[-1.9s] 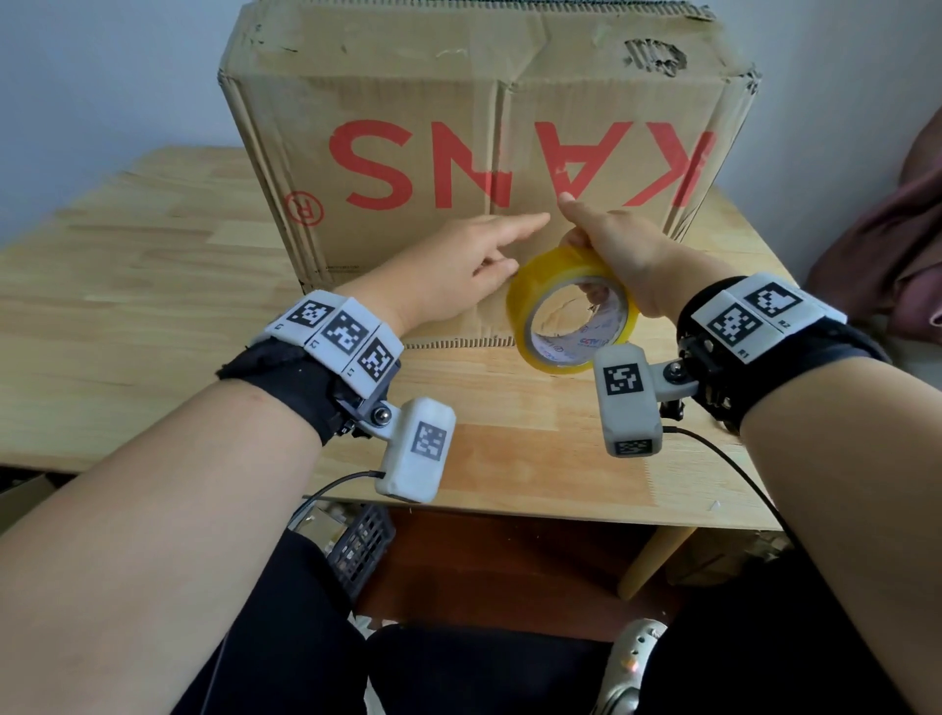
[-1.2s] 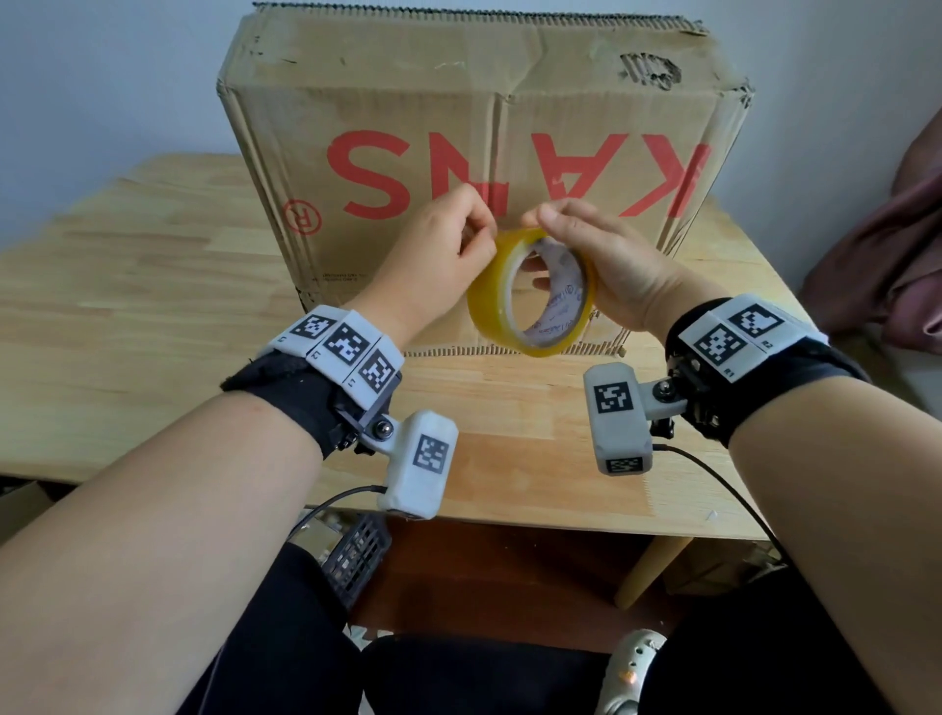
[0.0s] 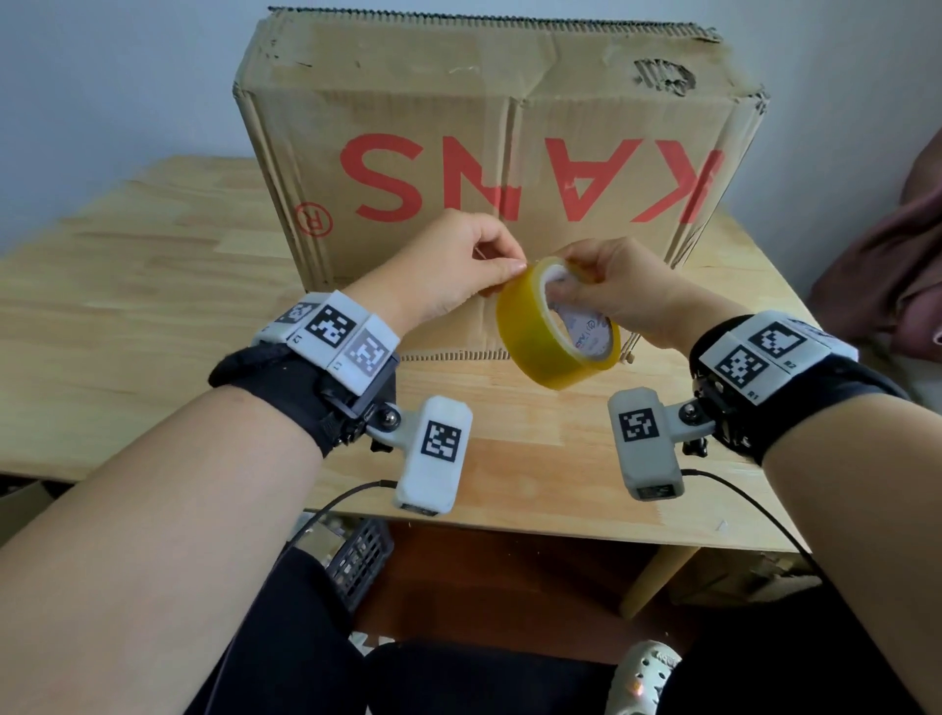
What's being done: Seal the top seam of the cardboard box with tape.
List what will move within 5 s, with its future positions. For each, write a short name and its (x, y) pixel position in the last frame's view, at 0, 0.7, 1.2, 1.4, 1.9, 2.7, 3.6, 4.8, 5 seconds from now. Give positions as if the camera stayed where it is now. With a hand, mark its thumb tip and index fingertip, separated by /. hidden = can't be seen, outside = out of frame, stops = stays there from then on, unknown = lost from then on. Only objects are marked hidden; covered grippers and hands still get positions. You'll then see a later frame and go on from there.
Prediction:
yellow tape roll: (558, 323) (533, 246) (549, 145) outside outside outside outside outside outside
cardboard box with red lettering: (497, 180) (497, 180) (497, 180) (497, 180) (497, 180) (519, 166) (580, 195) (604, 220) (611, 220)
left hand: (523, 266)/(526, 266) (532, 137)/(529, 147) outside outside outside (401, 63)/outside (463, 84)/(424, 72) (509, 97)/(477, 69) (530, 95)/(488, 72)
right hand: (541, 290)/(540, 285) (510, 214)/(512, 168) (498, 28)/(506, 48) outside outside outside outside outside outside

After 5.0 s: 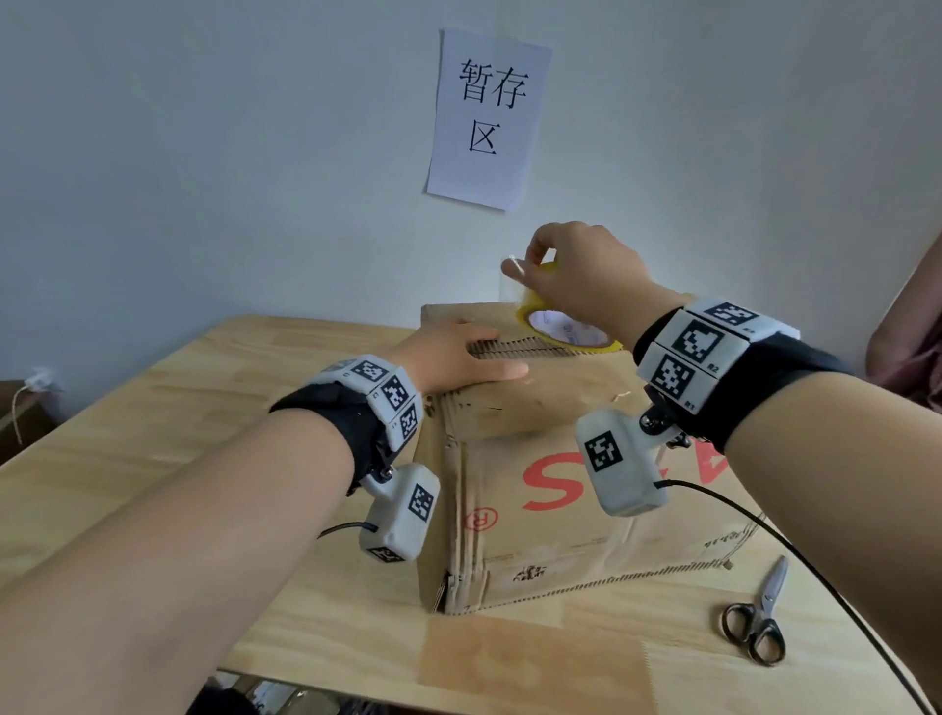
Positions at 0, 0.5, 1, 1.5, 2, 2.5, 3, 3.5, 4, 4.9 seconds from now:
yellow tape roll: (568, 314) (547, 323) (524, 324) (518, 324) (510, 312) (511, 301) (490, 311) (488, 315) (494, 310) (497, 309)
left hand: (526, 368)/(498, 332) (509, 349)/(499, 345) (468, 282)/(451, 325) (432, 336)/(433, 344) (434, 353)/(429, 355) (427, 349)/(421, 348) (384, 371)/(378, 367) (396, 379)/(395, 382) (411, 380)/(405, 390) (424, 346)/(399, 366)
right hand: (507, 256)/(532, 266) (464, 297)/(500, 293) (439, 320)/(494, 289) (434, 320)/(488, 302) (452, 294)/(464, 264) (468, 264)/(514, 253) (440, 306)/(476, 257) (428, 313)/(461, 263) (426, 308)/(465, 255) (447, 288)/(469, 249)

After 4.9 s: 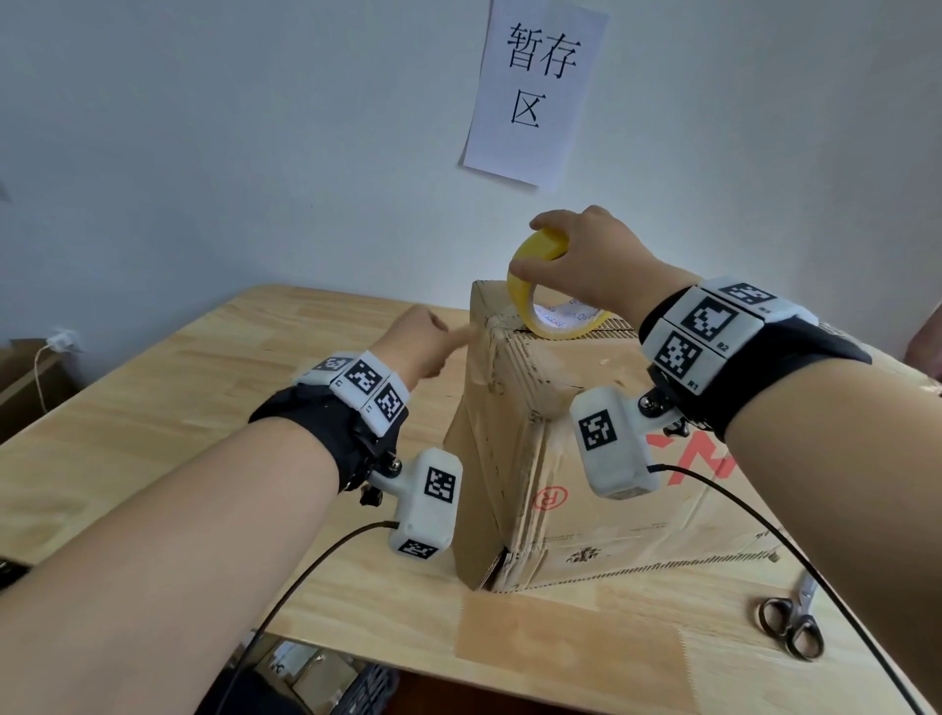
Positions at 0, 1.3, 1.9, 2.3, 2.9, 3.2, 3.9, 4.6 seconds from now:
yellow tape roll: (561, 286) (560, 290) (559, 289) (563, 281) (603, 280) (606, 285) (594, 274) (504, 263)
cardboard box with red lettering: (645, 431) (645, 431) (645, 431) (653, 431) (652, 433) (652, 438) (654, 427) (585, 419)
left hand: (480, 321)/(452, 341) (487, 421)/(486, 348) (477, 321)/(480, 290) (546, 342)/(522, 292) (562, 338)/(519, 294) (556, 348)/(507, 343) (567, 348)/(520, 306) (478, 319)/(465, 294)
right hand: (513, 261)/(533, 222) (515, 264)/(541, 227) (536, 236)/(545, 205) (529, 234)/(574, 229) (557, 272)/(605, 223) (558, 275)/(604, 226) (623, 290)/(625, 317) (507, 256)/(533, 187)

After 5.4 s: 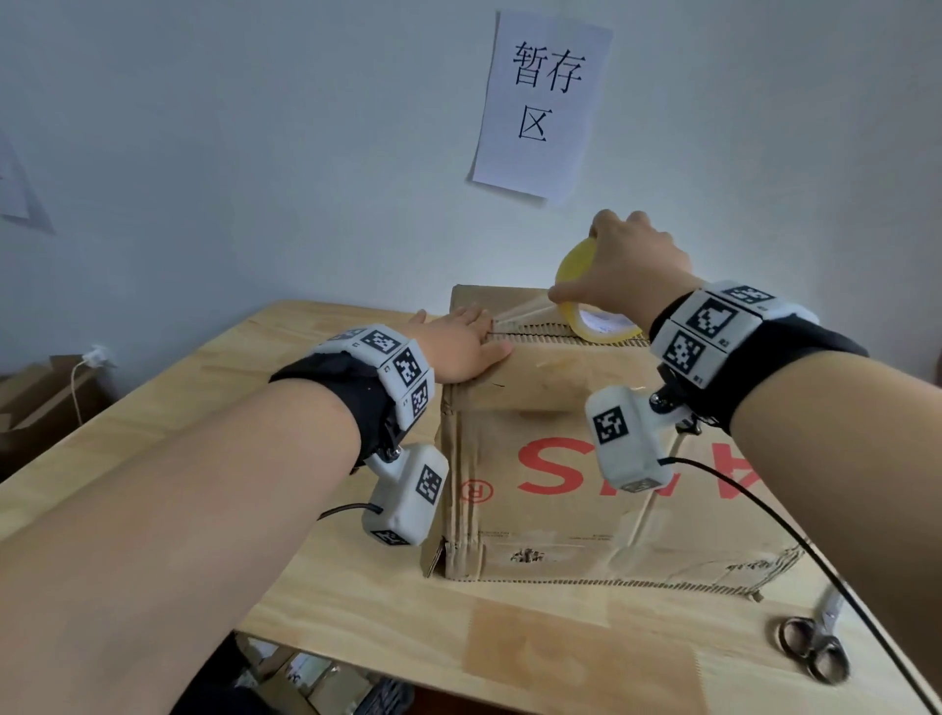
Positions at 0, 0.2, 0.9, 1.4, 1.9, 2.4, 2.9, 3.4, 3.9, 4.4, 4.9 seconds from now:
yellow tape roll: (603, 293) (607, 293) (603, 295) (606, 296) (601, 288) (528, 282) (547, 276) (600, 302) (595, 305) (597, 305) (606, 296)
left hand: (505, 342)/(486, 312) (516, 346)/(485, 325) (492, 329)/(460, 353) (511, 324)/(475, 348) (553, 357)/(505, 316) (477, 340)/(434, 312) (484, 347)/(455, 306) (509, 352)/(480, 320) (491, 351)/(452, 314) (533, 350)/(495, 343) (539, 352)/(500, 312)
right hand: (551, 291)/(592, 240) (567, 251)/(607, 223) (559, 270)/(600, 246) (558, 262)/(603, 241) (602, 241)/(627, 246) (518, 223)/(554, 250) (511, 232)/(558, 245) (554, 261)/(592, 257) (553, 270)/(585, 259) (570, 250)/(584, 262) (571, 255)/(613, 275)

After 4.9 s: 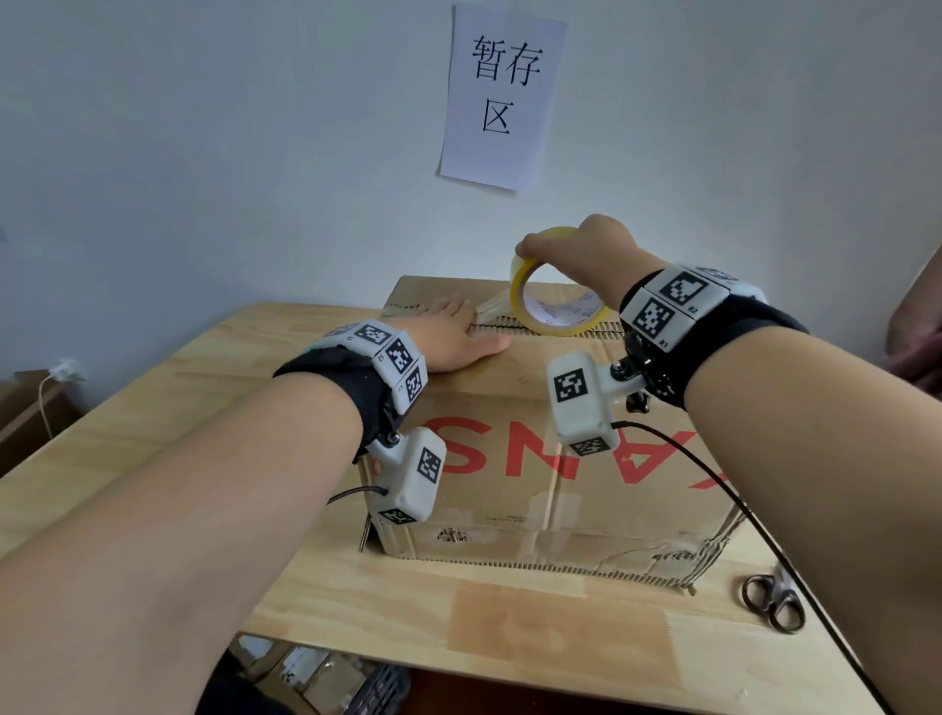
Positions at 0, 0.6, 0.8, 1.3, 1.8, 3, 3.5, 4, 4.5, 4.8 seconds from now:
yellow tape roll: (562, 282) (602, 293) (591, 297) (594, 295) (595, 296) (606, 282) (634, 295) (616, 300) (628, 299) (626, 296)
left hand: (503, 338)/(466, 303) (526, 349)/(478, 310) (569, 362)/(509, 320) (426, 306)/(400, 342) (518, 331)/(498, 325) (513, 332)/(491, 306) (516, 336)/(495, 308) (557, 342)/(547, 336) (478, 317)/(446, 345) (526, 332)/(508, 336)
right hand: (528, 244)/(568, 261) (569, 255)/(596, 251) (556, 264)/(582, 258) (558, 265)/(587, 258) (558, 264)/(587, 256) (573, 240)/(613, 254) (585, 272)/(634, 260) (571, 288)/(612, 259) (578, 282)/(624, 258) (618, 245)/(621, 267)

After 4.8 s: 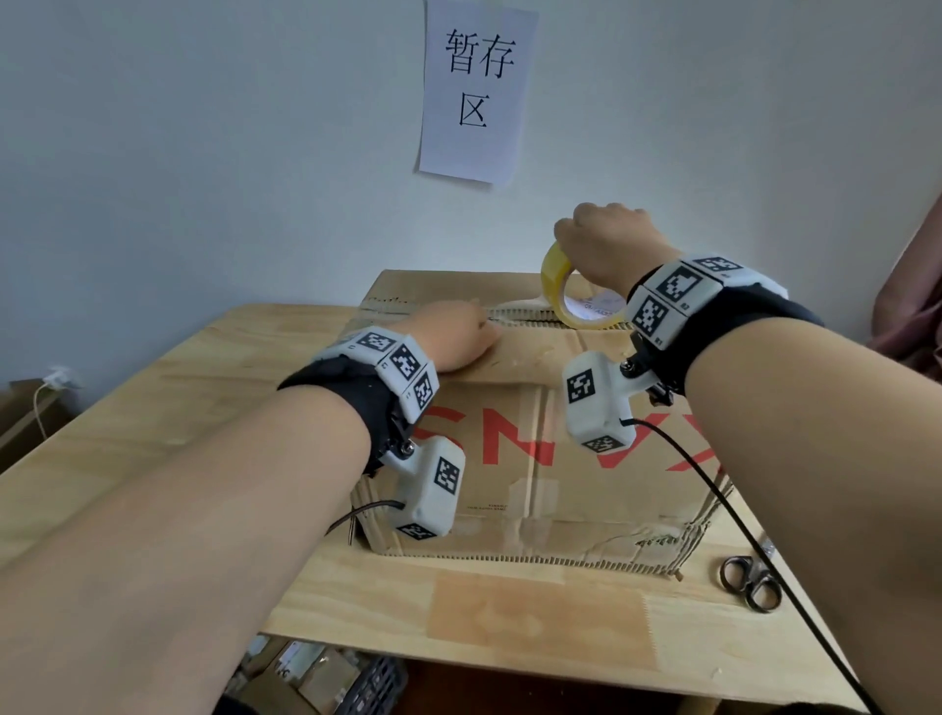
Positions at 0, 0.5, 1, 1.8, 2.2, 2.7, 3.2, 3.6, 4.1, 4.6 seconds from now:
yellow tape roll: (587, 282) (608, 272) (546, 270) (540, 256) (578, 278) (565, 284) (565, 288) (559, 289) (567, 285) (568, 278)
left hand: (492, 321)/(478, 326) (528, 320)/(514, 315) (478, 313)/(440, 333) (461, 321)/(447, 300) (467, 322)/(449, 298) (472, 324)/(464, 308) (485, 325)/(472, 353) (408, 300)/(380, 328) (479, 301)/(456, 334) (509, 328)/(488, 296)
right hand: (577, 231)/(582, 253) (613, 204)/(629, 258) (550, 211)/(600, 248) (499, 217)/(544, 224) (535, 246)/(577, 245) (531, 248)/(561, 253) (534, 250)/(563, 256) (527, 249)/(556, 257) (542, 229)/(555, 248) (536, 222)/(576, 241)

